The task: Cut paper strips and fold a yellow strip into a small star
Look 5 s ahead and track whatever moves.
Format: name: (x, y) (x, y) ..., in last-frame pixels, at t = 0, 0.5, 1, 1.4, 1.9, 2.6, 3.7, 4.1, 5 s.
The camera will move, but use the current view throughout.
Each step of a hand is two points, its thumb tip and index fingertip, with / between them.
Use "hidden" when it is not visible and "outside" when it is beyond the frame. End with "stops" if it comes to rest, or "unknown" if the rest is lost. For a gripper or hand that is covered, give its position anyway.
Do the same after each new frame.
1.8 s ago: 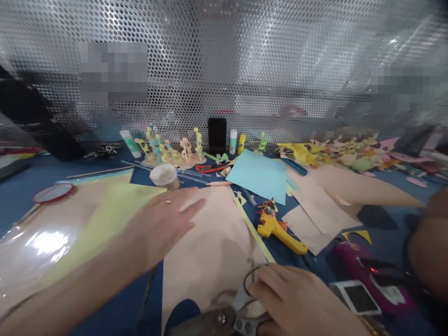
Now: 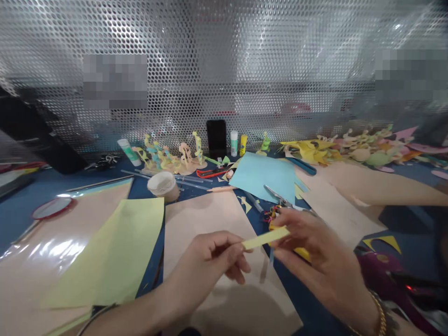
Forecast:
yellow paper strip: (258, 241) (253, 256) (254, 251) (249, 243) (249, 242) (253, 261) (250, 244) (251, 246) (245, 255)
left hand: (244, 246)/(249, 260) (259, 263)/(260, 275) (246, 254)/(263, 256) (250, 251)/(256, 266) (251, 242)/(245, 249) (253, 263)/(249, 263) (245, 241)/(250, 256) (250, 247)/(258, 252) (254, 261)/(258, 253)
right hand: (278, 250)/(275, 222) (278, 246)/(269, 245) (255, 254)/(253, 272) (256, 245)/(260, 263) (258, 250)/(258, 244) (260, 258)/(264, 258) (260, 253)/(258, 255) (257, 252)/(258, 252) (249, 256)/(254, 265)

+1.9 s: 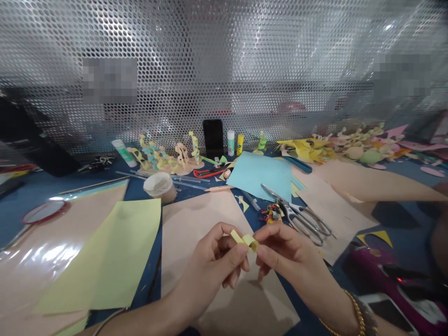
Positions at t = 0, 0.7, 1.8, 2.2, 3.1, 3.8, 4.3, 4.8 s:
yellow paper strip: (246, 241) (251, 259) (248, 243) (249, 244) (243, 254) (243, 251) (244, 252) (245, 255)
left hand: (248, 240)/(243, 248) (251, 261)/(246, 261) (242, 240)/(247, 255) (248, 245)/(256, 250) (251, 259)/(256, 251) (248, 251)/(245, 244) (248, 253)/(248, 261) (246, 250)/(251, 264)
right hand: (255, 248)/(255, 242) (257, 256)/(261, 255) (258, 251)/(256, 253) (254, 250)/(256, 250) (246, 254)/(251, 263) (248, 249)/(254, 260) stops

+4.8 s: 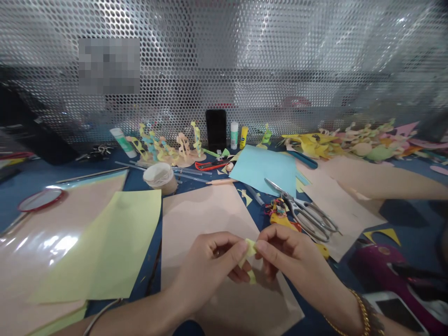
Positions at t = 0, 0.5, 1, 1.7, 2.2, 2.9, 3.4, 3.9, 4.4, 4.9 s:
left hand: (251, 244)/(255, 259) (249, 241)/(254, 253) (250, 247)/(248, 257) (251, 248)/(248, 252) (253, 256)/(249, 234) (246, 245)/(252, 229) (250, 246)/(255, 261) (252, 244)/(248, 255) (250, 245)/(245, 244) (249, 242)/(255, 247)

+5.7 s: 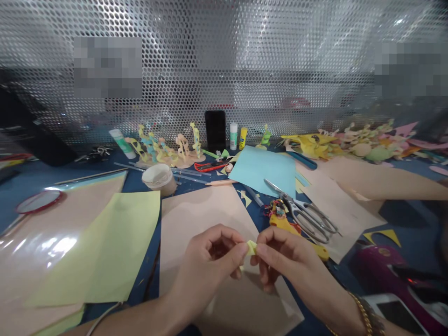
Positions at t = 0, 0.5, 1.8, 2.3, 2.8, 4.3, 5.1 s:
left hand: (248, 244)/(244, 250) (249, 242)/(248, 253) (252, 248)/(250, 252) (251, 248)/(251, 239) (251, 253)/(255, 249) (253, 246)/(249, 238) (252, 250)/(252, 229)
right hand: (254, 241)/(258, 255) (251, 250)/(254, 249) (255, 239)/(256, 261) (254, 238)/(258, 256) (252, 240)/(256, 260) (256, 233)/(261, 253) (256, 236)/(263, 254)

